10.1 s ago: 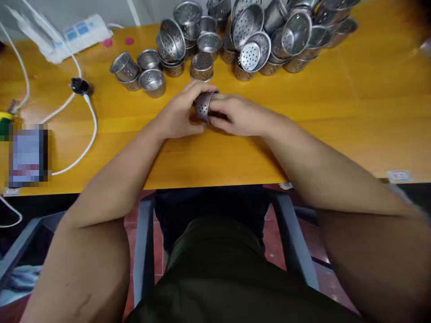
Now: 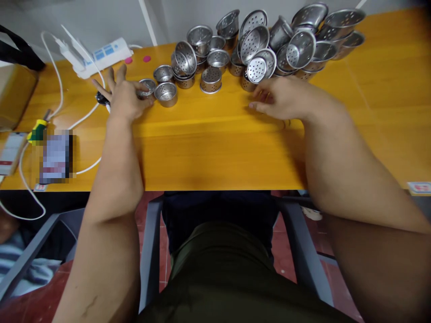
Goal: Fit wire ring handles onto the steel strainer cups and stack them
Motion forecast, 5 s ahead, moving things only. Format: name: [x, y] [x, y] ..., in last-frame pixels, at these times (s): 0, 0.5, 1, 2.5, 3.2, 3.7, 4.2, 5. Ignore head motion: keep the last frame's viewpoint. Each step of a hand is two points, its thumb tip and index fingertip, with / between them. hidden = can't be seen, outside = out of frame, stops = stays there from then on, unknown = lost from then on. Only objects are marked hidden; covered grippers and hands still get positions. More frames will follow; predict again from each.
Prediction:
perforated steel strainer cup: [145, 89] [145, 60] [215, 104] [163, 65] [118, 84] [120, 81] [123, 78] [123, 78]
perforated steel strainer cup: [166, 93] [166, 93] [166, 93] [166, 93] [166, 93] [166, 93] [184, 101] [210, 113]
left hand: [161, 97]/[144, 90] [166, 81]/[152, 76] [211, 122]/[208, 118] [177, 82]/[142, 53] [135, 97]/[106, 82] unknown
right hand: [250, 107]/[250, 101] [242, 101]/[237, 98] [211, 126]/[206, 122] [231, 108]/[240, 108] [236, 112]/[236, 112] [238, 114]/[244, 113] [236, 109]/[241, 106] [204, 130]/[201, 129]

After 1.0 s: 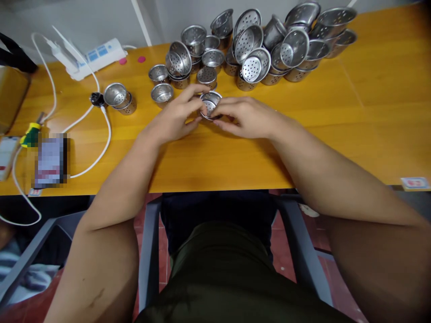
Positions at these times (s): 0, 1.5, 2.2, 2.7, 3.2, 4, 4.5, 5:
perforated steel strainer cup: [210, 105] [156, 67] [113, 86] [114, 83] [117, 80] stops
perforated steel strainer cup: [162, 94] [162, 94] [162, 94] [162, 94] [179, 102] [206, 114] [211, 113] [212, 113]
left hand: [208, 123]/[204, 118] [172, 82]/[137, 54] [131, 99]/[101, 84] unknown
right hand: [208, 126]/[203, 122] [227, 108]/[236, 108] [233, 111]/[233, 112] [234, 113]/[241, 113] [232, 108]/[237, 106] [201, 130]/[198, 129] [208, 104]/[207, 103] [206, 104]/[212, 106]

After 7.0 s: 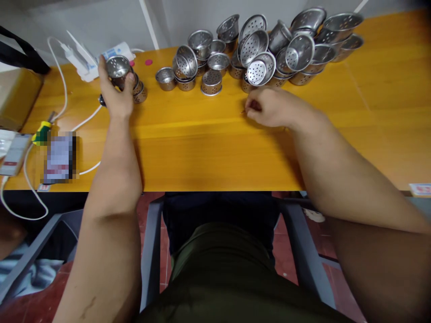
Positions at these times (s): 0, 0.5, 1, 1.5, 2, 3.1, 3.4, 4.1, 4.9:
perforated steel strainer cup: [166, 78] [167, 78] [166, 93] [206, 102] [215, 96] [222, 106] [215, 102] [161, 93] [157, 85]
thin wire ring handle: hidden hidden hidden hidden hidden [222, 106] [232, 90] [242, 110] hidden
left hand: [155, 89]/[134, 66] [179, 95]/[171, 74] [182, 95]/[168, 101] [208, 120]/[204, 117] [218, 120]/[209, 78] [219, 128]/[219, 92] [214, 124]/[209, 92] [170, 97]/[154, 77] [188, 100]/[186, 64]
right hand: [247, 115]/[249, 112] [243, 112]/[240, 112] [227, 121]/[233, 117] [211, 123]/[210, 93] [211, 125]/[219, 112] [213, 95]/[218, 100] [221, 84]/[225, 85] [247, 111]/[246, 110] [245, 115]/[243, 116]

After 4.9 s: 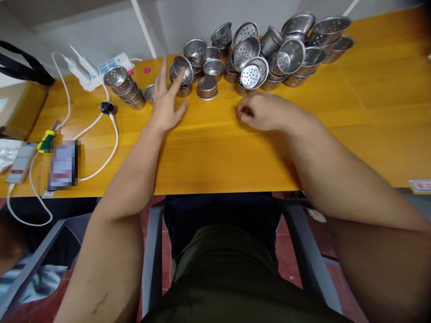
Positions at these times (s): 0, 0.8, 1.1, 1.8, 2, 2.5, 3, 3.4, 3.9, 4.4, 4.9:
perforated steel strainer cup: [151, 94] [151, 94] [151, 94] [151, 94] [151, 94] [151, 94] [151, 94] [151, 94] [151, 94] [160, 97] [160, 97]
perforated steel strainer cup: [182, 70] [165, 77] [198, 95] [211, 108] [210, 109] [214, 118] [212, 117] [178, 92] [151, 83] [157, 88] [157, 88]
thin wire ring handle: hidden hidden hidden hidden [208, 113] [214, 112] [217, 110] [230, 100] [232, 115] [229, 119] [232, 117]
left hand: [186, 105]/[182, 71] [185, 91]/[164, 68] [203, 117]/[188, 75] [213, 130]/[211, 93] [214, 133]/[213, 96] [217, 138]/[217, 106] [216, 137]/[214, 106] [191, 112]/[184, 82] [176, 107]/[161, 83] [165, 91]/[148, 81] [170, 94]/[168, 87]
right hand: [242, 117]/[240, 118] [240, 107]/[243, 101] [231, 106]/[246, 104] [204, 128]/[195, 116] [202, 124]/[198, 117] [206, 113]/[208, 113] [209, 105]/[208, 106] [224, 102]/[233, 104] [237, 116]/[235, 118] [233, 119]/[232, 121] [239, 117]/[236, 119]

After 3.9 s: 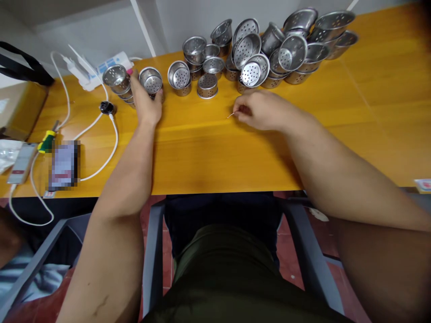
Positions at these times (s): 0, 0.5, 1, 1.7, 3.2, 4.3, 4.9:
perforated steel strainer cup: [154, 95] [159, 96] [159, 96] hidden [162, 97] stops
perforated steel strainer cup: [150, 82] [157, 87] stops
perforated steel strainer cup: [179, 75] [179, 75] [179, 75] [183, 83] [211, 107] [209, 102] [173, 88]
thin wire ring handle: hidden hidden hidden hidden [219, 104] [243, 80] [250, 114]
left hand: [176, 106]/[161, 82] [165, 90]/[148, 80] [169, 93]/[168, 86] [182, 104]/[185, 91] [216, 130]/[216, 88] [212, 122]/[209, 90] unknown
right hand: [237, 115]/[235, 117] [233, 118]/[232, 119] [239, 116]/[237, 118] [236, 115]/[230, 114] [206, 105]/[207, 101] [197, 107]/[208, 91] [249, 110]/[246, 112]

